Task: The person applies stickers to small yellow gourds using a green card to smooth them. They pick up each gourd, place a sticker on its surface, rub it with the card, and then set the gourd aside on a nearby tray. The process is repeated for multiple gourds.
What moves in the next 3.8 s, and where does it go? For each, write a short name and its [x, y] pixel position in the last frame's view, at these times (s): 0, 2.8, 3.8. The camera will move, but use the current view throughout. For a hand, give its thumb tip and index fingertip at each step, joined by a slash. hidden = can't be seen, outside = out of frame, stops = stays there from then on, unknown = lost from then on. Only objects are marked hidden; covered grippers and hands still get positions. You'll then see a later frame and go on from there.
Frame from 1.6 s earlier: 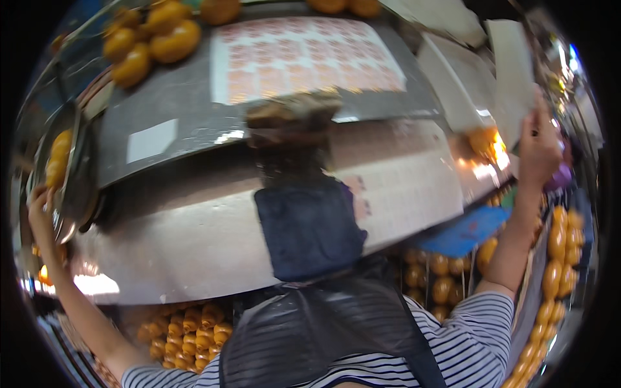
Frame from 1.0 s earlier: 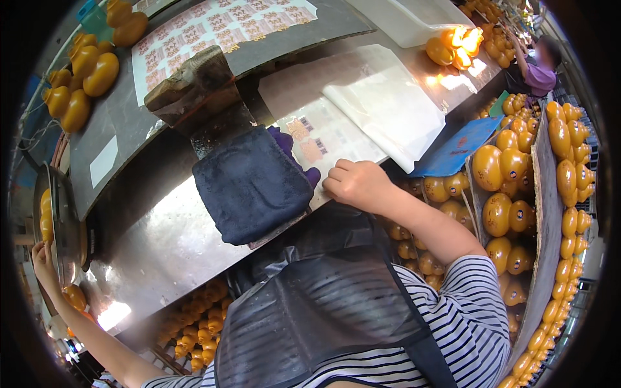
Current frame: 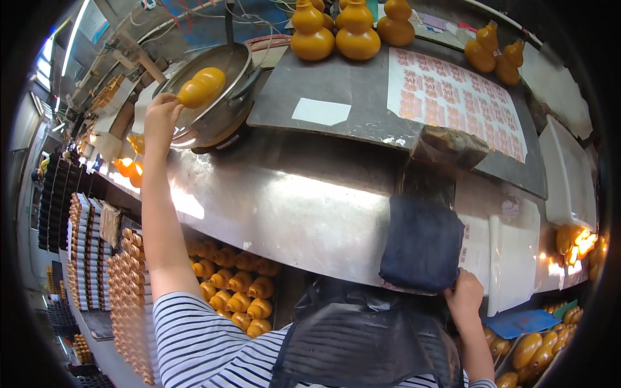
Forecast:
yellow gourd-shaped bottle: [201, 88] hidden [442, 195]
clear barcode sticker: hidden [501, 287] [493, 260]
right hand: [447, 287]/[456, 279] [491, 302]/[507, 284] [498, 265]/[500, 267]

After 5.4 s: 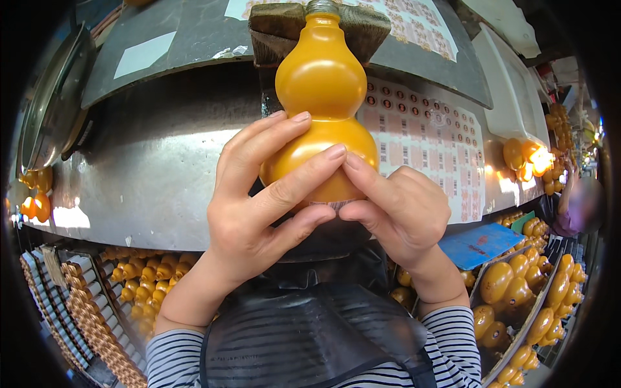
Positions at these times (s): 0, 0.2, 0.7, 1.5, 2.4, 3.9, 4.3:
green smoothing card: hidden hidden [453, 124] [357, 220] [393, 185] [298, 183] [354, 121]
clear barcode sticker: [332, 189] [332, 191] [333, 181] [330, 181] [322, 185] [327, 195] [330, 173]
left hand: [327, 210]/[328, 150] [330, 219]/[327, 152] [354, 211]/[319, 92] [294, 227]/[300, 113] [322, 198]/[290, 125] [337, 208]/[310, 123] [343, 202]/[306, 119]
right hand: [339, 208]/[343, 157] [338, 213]/[342, 159] [463, 87]/[439, 78] [345, 258]/[338, 259] [379, 178]/[405, 140] [301, 198]/[284, 155] [331, 153]/[335, 105]

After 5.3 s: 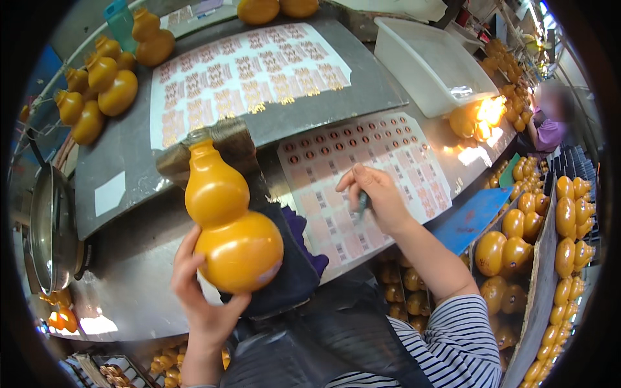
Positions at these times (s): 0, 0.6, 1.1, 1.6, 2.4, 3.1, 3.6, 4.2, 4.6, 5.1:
yellow gourd-shaped bottle: [228, 221] [230, 228] [236, 221] [237, 210] [232, 218] [235, 220] [234, 218] [234, 218] [234, 218] [233, 223]
green smoothing card: [361, 204] [390, 166] [378, 200] hidden hidden hidden [316, 282] [313, 281] [365, 242] [407, 91]
gold character sticker: hidden [348, 107] [322, 173] [246, 271] [231, 274] [219, 280] [237, 268] [211, 299] [246, 266] [379, 78]
left hand: [241, 282]/[200, 252] [255, 279]/[239, 257] [261, 271]/[235, 240] [260, 270]/[213, 227] [235, 267]/[213, 232] [212, 258]/[217, 227] [230, 278]/[220, 272] [231, 291]/[219, 286] [223, 278]/[186, 224] [273, 289]/[233, 235]
right hand: [354, 172]/[341, 189] [366, 135]/[360, 117] [346, 172]/[339, 169] [282, 281]/[270, 270] [274, 267]/[257, 239] [272, 270]/[259, 232] [296, 256]/[301, 216] [287, 295]/[285, 206] [322, 190]/[333, 180] [382, 72]/[395, 74]

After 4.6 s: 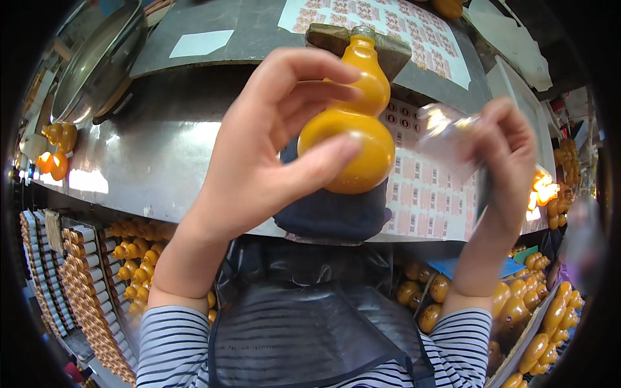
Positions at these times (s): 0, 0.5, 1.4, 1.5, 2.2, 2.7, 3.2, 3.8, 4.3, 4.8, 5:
green smoothing card: [484, 192] [495, 125] hidden hidden hidden hidden hidden hidden hidden hidden [465, 119]
gold character sticker: [444, 131] [483, 101] stops
clear barcode sticker: hidden hidden [400, 229] [398, 227] [386, 151] [360, 156] [360, 161] stops
left hand: [358, 149]/[345, 75] [339, 213]/[351, 128] [314, 161]/[318, 100] [326, 181]/[325, 105] [330, 193]/[335, 114] [358, 178]/[362, 133] [354, 175]/[356, 126] [351, 182]/[353, 125] [347, 184]/[347, 128] [351, 190]/[347, 128] [368, 201]/[331, 88]
right hand: [481, 127]/[481, 129] [485, 97]/[492, 106] [400, 254]/[411, 234] [406, 247]/[411, 229] [403, 187]/[408, 170] [370, 178]/[381, 147] [368, 182]/[378, 141] [361, 186]/[375, 137] [359, 191]/[373, 139] [366, 184]/[379, 129] [460, 101]/[458, 83]

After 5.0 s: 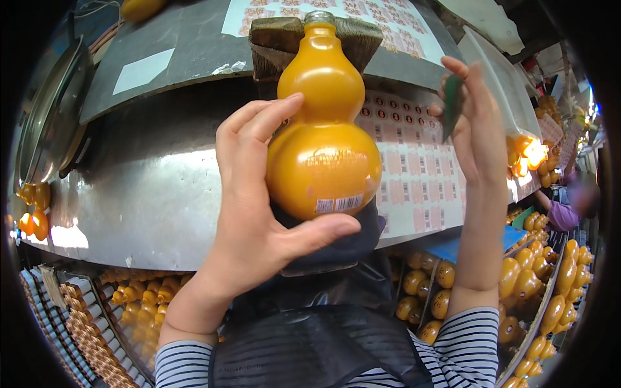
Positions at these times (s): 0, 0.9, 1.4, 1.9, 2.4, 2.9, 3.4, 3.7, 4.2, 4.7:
green smoothing card: [451, 105] [391, 191] [401, 185] [332, 240] [386, 128] [386, 204] [405, 198] [410, 200] [414, 210] [413, 213]
clear barcode sticker: [337, 180] [330, 184] [330, 191] [338, 182] [336, 188] [321, 190] [321, 182] [323, 182] [326, 180] [327, 178]
left hand: [356, 226]/[287, 99] [334, 193]/[291, 126] [323, 194]/[289, 136] [277, 169]/[296, 126] [308, 145]/[278, 73] [244, 175]/[250, 134] [297, 222]/[275, 132] [295, 220]/[278, 134] [295, 218]/[292, 192] [297, 207]/[285, 213]
right hand: [444, 85]/[436, 65] [382, 184]/[398, 133] [392, 175]/[408, 132] [325, 266]/[310, 264] [369, 119]/[379, 93] [378, 239]/[376, 241] [409, 200]/[405, 180] [416, 200]/[409, 179] [426, 209]/[417, 187] [423, 213]/[413, 190]

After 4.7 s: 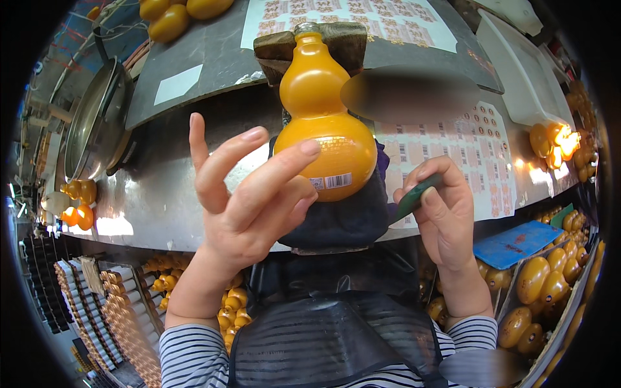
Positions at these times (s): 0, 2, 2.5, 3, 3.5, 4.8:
yellow gourd-shaped bottle: [320, 118] [321, 116] [310, 126] [315, 121] [319, 118] [322, 118]
green smoothing card: [417, 196] [542, 85] [401, 215] [406, 210] [410, 186] [448, 96]
clear barcode sticker: [330, 162] hidden [351, 169] [352, 166] [348, 166] [342, 167]
left hand: [304, 188]/[293, 192] [342, 197]/[300, 129] [289, 201]/[288, 167] [333, 193]/[325, 158] [333, 192]/[326, 150] [370, 207]/[293, 103]
right hand: [425, 195]/[419, 174] [538, 50]/[544, 53] [366, 151]/[375, 152] [366, 151]/[376, 147] [382, 144]/[383, 130] [456, 54]/[423, 61]

